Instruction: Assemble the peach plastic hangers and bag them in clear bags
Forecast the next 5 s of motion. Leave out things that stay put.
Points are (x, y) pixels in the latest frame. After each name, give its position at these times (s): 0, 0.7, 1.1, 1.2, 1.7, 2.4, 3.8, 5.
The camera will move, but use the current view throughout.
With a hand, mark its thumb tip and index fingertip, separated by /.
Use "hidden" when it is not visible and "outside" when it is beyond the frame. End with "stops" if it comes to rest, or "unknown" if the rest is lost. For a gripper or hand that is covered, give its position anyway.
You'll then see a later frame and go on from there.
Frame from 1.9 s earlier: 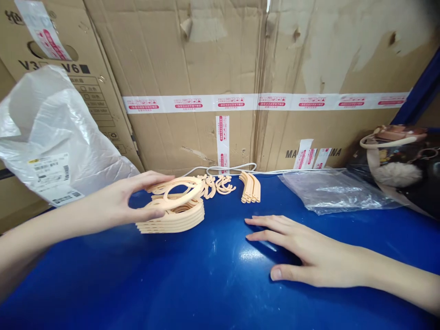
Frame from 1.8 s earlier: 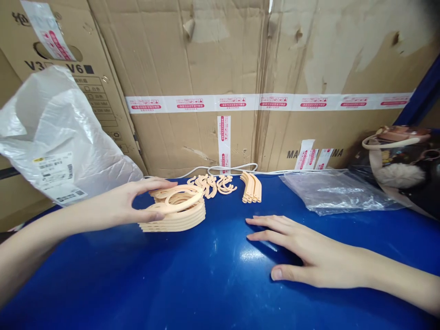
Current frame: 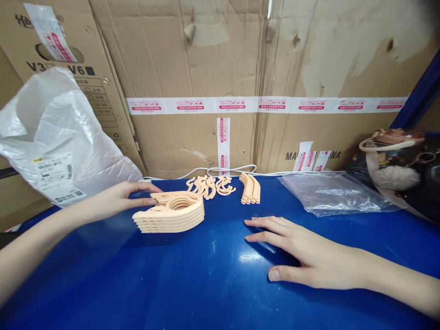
curved peach hanger arm: hidden hidden hidden hidden hidden (261, 182) (273, 256) (264, 254)
curved peach hanger arm: hidden hidden hidden hidden hidden (263, 181) (265, 244) (261, 245)
left hand: (159, 197)/(163, 197) (161, 198)/(161, 204) (153, 191)/(157, 183) (153, 183)/(158, 169) (249, 266)/(257, 246) (246, 265)/(256, 247) (239, 249)/(240, 247) (242, 254)/(239, 252)
right hand: (273, 283)/(246, 241) (274, 285)/(246, 241) (274, 282)/(248, 241) (271, 256)/(252, 230) (245, 177)/(259, 181) (257, 177)/(259, 173) (265, 256)/(263, 252) (257, 184)/(242, 185)

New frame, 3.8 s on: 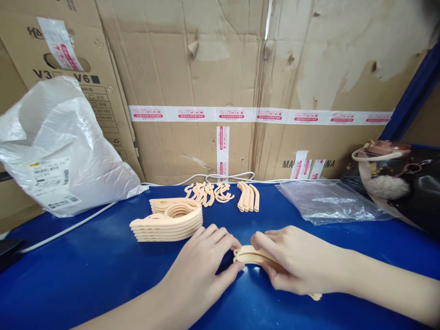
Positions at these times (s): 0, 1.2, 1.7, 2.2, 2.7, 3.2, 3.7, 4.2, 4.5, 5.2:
curved peach hanger arm: (272, 266) (264, 265) (262, 265) (263, 271) (263, 273) (263, 271) (261, 274) (260, 275) stops
curved peach hanger arm: (265, 254) (261, 255) (259, 256) (259, 262) (260, 263) (259, 262) (256, 263) (256, 265) (254, 266) (252, 266)
peach hanger hook: hidden hidden hidden hidden hidden (225, 177) (260, 213) (270, 219) (265, 223) (263, 223)
left hand: (239, 259)/(240, 257) (242, 264)/(239, 262) (237, 265)/(236, 264) (238, 276)/(235, 271) (238, 277)/(236, 270) (236, 276)/(232, 271) (238, 284)/(229, 272) (235, 276)/(235, 270) (243, 281)/(237, 269) (204, 175)/(194, 180)
right hand: (265, 266)/(263, 262) (255, 192)/(240, 193) (249, 188)/(234, 190) (223, 184)/(213, 188) (218, 186)/(219, 186) (227, 176)/(225, 177) (258, 230)/(256, 220) (267, 232)/(261, 217) (265, 236)/(264, 236) (265, 244)/(267, 241)

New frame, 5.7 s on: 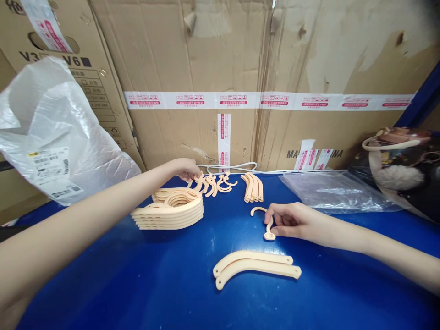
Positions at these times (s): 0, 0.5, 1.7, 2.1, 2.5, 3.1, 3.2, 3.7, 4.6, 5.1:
curved peach hanger arm: (258, 265) (258, 265) (258, 265) (258, 265) (258, 265) (258, 265) (258, 265) (258, 265) (262, 268) (266, 272)
peach hanger hook: (267, 214) (267, 215) (269, 216) (269, 220) (270, 226) (269, 216) (270, 215) (277, 216) (273, 206) (270, 208)
small peach hanger clip: (198, 180) (194, 166) (237, 228) (230, 228) (230, 225) (228, 224) (228, 223) (225, 223) (221, 225) (221, 225)
small peach hanger clip: hidden (205, 170) (248, 224) (243, 219) (242, 217) stops
left hand: (204, 178)/(201, 177) (203, 157)/(202, 161) (239, 228)/(243, 224) (220, 232)/(231, 231) (214, 234)/(234, 228) (215, 235)/(235, 229) (215, 236)/(235, 228) (222, 236)/(236, 233) (238, 276)/(226, 277) (241, 275)/(232, 279)
right hand: (268, 232)/(269, 231) (268, 231)/(269, 231) (272, 228)/(268, 228) (267, 245)/(247, 228) (271, 232)/(251, 221) (270, 233)/(267, 232) (270, 228)/(273, 232) (273, 222)/(291, 230) (268, 216)/(272, 223) (265, 220)/(269, 228)

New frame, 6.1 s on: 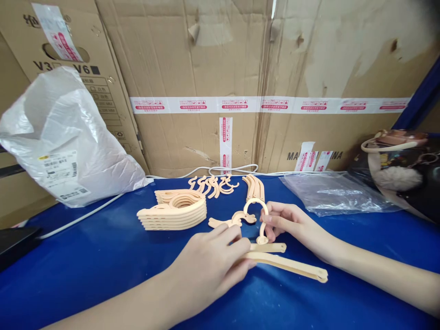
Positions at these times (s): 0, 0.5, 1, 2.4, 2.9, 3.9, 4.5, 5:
curved peach hanger arm: (275, 260) (244, 252) (223, 245) (237, 233) (241, 237) (242, 236) (218, 245) (226, 251)
peach hanger hook: (264, 207) (266, 207) (267, 207) (259, 207) (261, 205) (263, 207) (261, 205) (245, 199)
left hand: (249, 260)/(242, 263) (238, 221)/(235, 232) (239, 250)/(233, 254) (245, 234)/(252, 236) (249, 238)/(252, 231) (246, 239)/(249, 234) (250, 235)/(247, 242) (252, 227)/(242, 238)
right hand: (259, 217)/(265, 226) (263, 218)/(267, 226) (264, 217)/(266, 224) (258, 212)/(252, 211) (258, 217)/(253, 220) (257, 213)/(255, 220) (256, 228)/(252, 226) (266, 244)/(249, 252)

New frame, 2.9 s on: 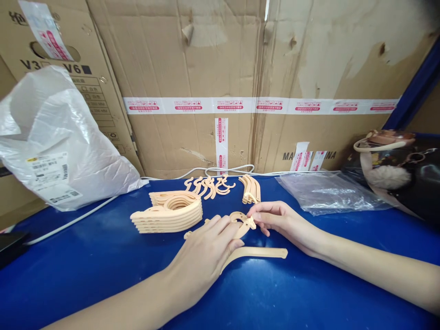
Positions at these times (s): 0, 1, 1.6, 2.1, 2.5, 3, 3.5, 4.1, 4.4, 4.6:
curved peach hanger arm: (235, 237) (236, 236) (212, 246) (220, 252) (212, 259) (211, 267) (212, 272) stops
curved peach hanger arm: (252, 251) (252, 251) (252, 251) (247, 251) (264, 232) (262, 233) (261, 241) (263, 237) (263, 238) (262, 240)
peach hanger hook: (254, 205) (257, 207) (255, 206) (239, 200) (238, 200) (242, 206) (243, 210) stops
left hand: (242, 238)/(246, 231) (240, 240)/(243, 234) (244, 236)/(241, 243) (245, 228)/(236, 238) (243, 224)/(243, 228) (243, 228)/(242, 230) (247, 238)/(239, 242) (248, 238)/(248, 235) (248, 238)/(247, 237) (248, 243)/(245, 239)
right hand: (252, 217)/(247, 220) (251, 213)/(249, 220) (250, 229)/(246, 227) (260, 244)/(243, 252) (255, 233)/(262, 241) (254, 241)/(256, 241) (254, 247)/(260, 249) (253, 245)/(262, 243) (253, 245)/(265, 244) (255, 247)/(267, 247)

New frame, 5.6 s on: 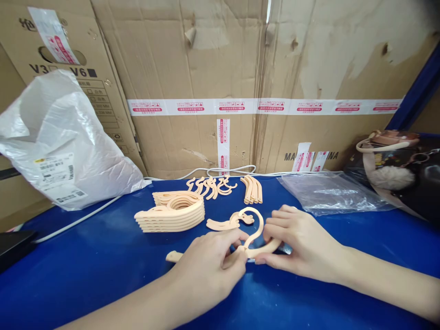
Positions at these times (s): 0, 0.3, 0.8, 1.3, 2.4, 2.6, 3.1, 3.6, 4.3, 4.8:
curved peach hanger arm: (210, 260) (209, 261) (245, 272) (251, 239) (266, 240) (267, 241) (266, 238) (267, 240) (267, 243) (267, 244)
curved peach hanger arm: (273, 245) (271, 231) (262, 218) (269, 209) (264, 201) (268, 203) (266, 200) (267, 202) (265, 211) (264, 210)
peach hanger hook: (260, 218) (258, 218) (254, 216) (266, 210) (266, 202) (267, 206) (265, 203) (265, 205) (263, 214) (263, 214)
small peach hanger clip: (223, 225) (223, 225) (223, 225) hidden (228, 227) (232, 228) (238, 236) (240, 241) (237, 248) (237, 252)
small peach hanger clip: (243, 217) (243, 217) (243, 217) (243, 217) (235, 216) (233, 219) (231, 226) stops
left hand: (248, 253)/(251, 257) (255, 255)/(248, 258) (263, 278)/(260, 258) (240, 245)/(248, 221) (231, 226)/(233, 220) (233, 226)/(230, 236) (237, 237)/(237, 255) (241, 247)/(238, 240) (243, 247)/(232, 250) (245, 249)/(231, 255)
right hand: (255, 258)/(272, 249) (255, 258)/(264, 226) (261, 234)/(263, 240) (275, 218)/(275, 225) (263, 247)/(265, 247) (264, 247)/(265, 245) (263, 246)/(254, 240) (262, 247)/(251, 240) (261, 251)/(254, 252) (260, 253)/(255, 255)

